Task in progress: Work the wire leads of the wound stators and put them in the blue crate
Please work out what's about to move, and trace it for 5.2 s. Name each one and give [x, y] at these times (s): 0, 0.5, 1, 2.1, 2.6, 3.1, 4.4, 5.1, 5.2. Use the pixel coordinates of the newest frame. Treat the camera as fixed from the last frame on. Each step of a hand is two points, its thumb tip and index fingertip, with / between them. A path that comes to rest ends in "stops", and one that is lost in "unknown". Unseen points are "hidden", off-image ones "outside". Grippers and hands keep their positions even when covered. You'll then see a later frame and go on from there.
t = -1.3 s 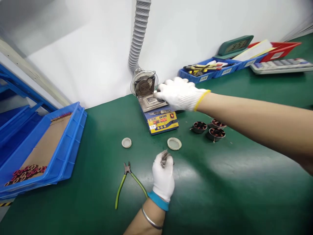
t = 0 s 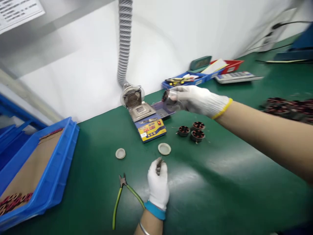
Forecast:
copper-wound stator: [169, 98] outside outside hidden hidden hidden hidden hidden hidden
copper-wound stator: [198, 136] [198, 136] [198, 136] [178, 178] [178, 192] [177, 191] [163, 181] [177, 190] [183, 191]
left hand: [165, 160]/[162, 158] [160, 161]/[154, 160] unknown
right hand: [166, 98]/[165, 97] outside outside [185, 185]/[180, 182] [180, 176]/[181, 182] [182, 181]/[180, 189] [181, 178]/[178, 181] [182, 179]/[182, 188] [181, 177]/[184, 185]

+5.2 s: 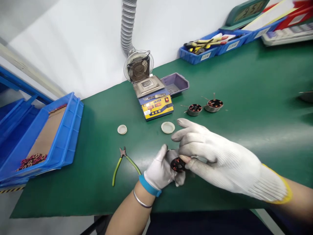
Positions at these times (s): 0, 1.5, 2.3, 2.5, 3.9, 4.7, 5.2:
copper-wound stator: [179, 164] [165, 158] [171, 165] [179, 165] [183, 128] [177, 119] [162, 77]
left hand: [166, 141]/[183, 156] [157, 139]/[174, 156] [144, 137]/[161, 147] [164, 141]/[177, 154] [148, 136]/[151, 136] [157, 137]/[156, 136] [177, 150]/[175, 141]
right hand: [179, 154]/[181, 161] [170, 143]/[169, 144] [180, 154]/[180, 160] [178, 152]/[179, 159] [179, 135]/[180, 126] [178, 123]/[173, 119] [160, 78]/[159, 75]

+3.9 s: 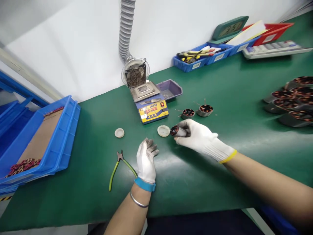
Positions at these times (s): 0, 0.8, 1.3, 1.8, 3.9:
copper-wound stator: [178, 132] [173, 123] [158, 83] [147, 73] hidden
left hand: [146, 139]/[148, 140] [154, 140]/[153, 140] [173, 153]/[171, 144] [176, 154]/[172, 145] [174, 159]/[171, 150]
right hand: [174, 139]/[176, 130] [174, 126]/[169, 123] [156, 84]/[156, 81] [142, 71]/[150, 77] outside

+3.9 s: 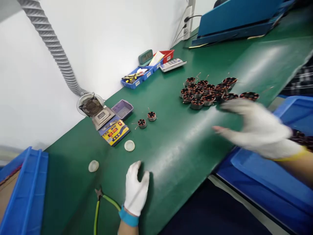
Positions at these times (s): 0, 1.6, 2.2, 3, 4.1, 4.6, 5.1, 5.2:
copper-wound stator: [152, 116] [141, 190] [142, 177] [130, 174] [132, 173] [128, 171] [140, 180] [130, 173]
left hand: [144, 172]/[141, 163] [121, 165]/[133, 180] [125, 166]/[146, 178] [103, 171]/[121, 173] [115, 166]/[128, 169] [116, 170]/[120, 171] [127, 168]/[132, 172] [118, 169]/[122, 175]
right hand: [206, 124]/[211, 111] [128, 188]/[130, 198] [129, 171]/[132, 177] [130, 165]/[132, 170] [132, 160]/[134, 167] [130, 178]/[127, 184] [128, 174]/[130, 182] [126, 175]/[129, 182]

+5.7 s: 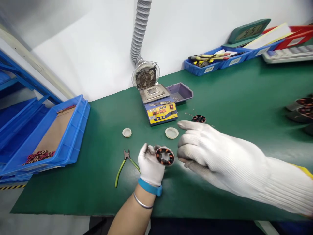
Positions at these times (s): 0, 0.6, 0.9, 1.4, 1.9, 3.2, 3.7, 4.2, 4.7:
copper-wound stator: [171, 156] [174, 157] [164, 152] [187, 165] [191, 162] [189, 129] [185, 130] [168, 103] [155, 82]
right hand: [181, 155]/[181, 162] [190, 146]/[197, 150] [186, 159]/[183, 151] [181, 169]/[179, 155] [186, 166]/[187, 154] [182, 136]/[184, 123] [177, 127]/[179, 127] unknown

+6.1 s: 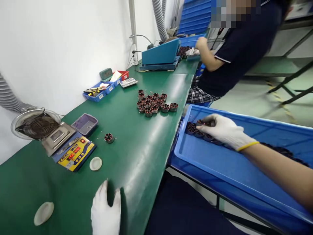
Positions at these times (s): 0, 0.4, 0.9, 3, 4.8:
copper-wound stator: [205, 124] [189, 133] hidden hidden hidden
copper-wound stator: [109, 138] [109, 138] [109, 138] [107, 211] [94, 213]
left hand: [112, 188]/[105, 182] [111, 189]/[105, 182] [115, 190]/[109, 181] [87, 194]/[107, 196] [61, 213]/[71, 231]
right hand: [193, 127]/[199, 123] [183, 133]/[184, 133] [166, 131]/[162, 119] [79, 217]/[85, 223] [66, 226]/[69, 233]

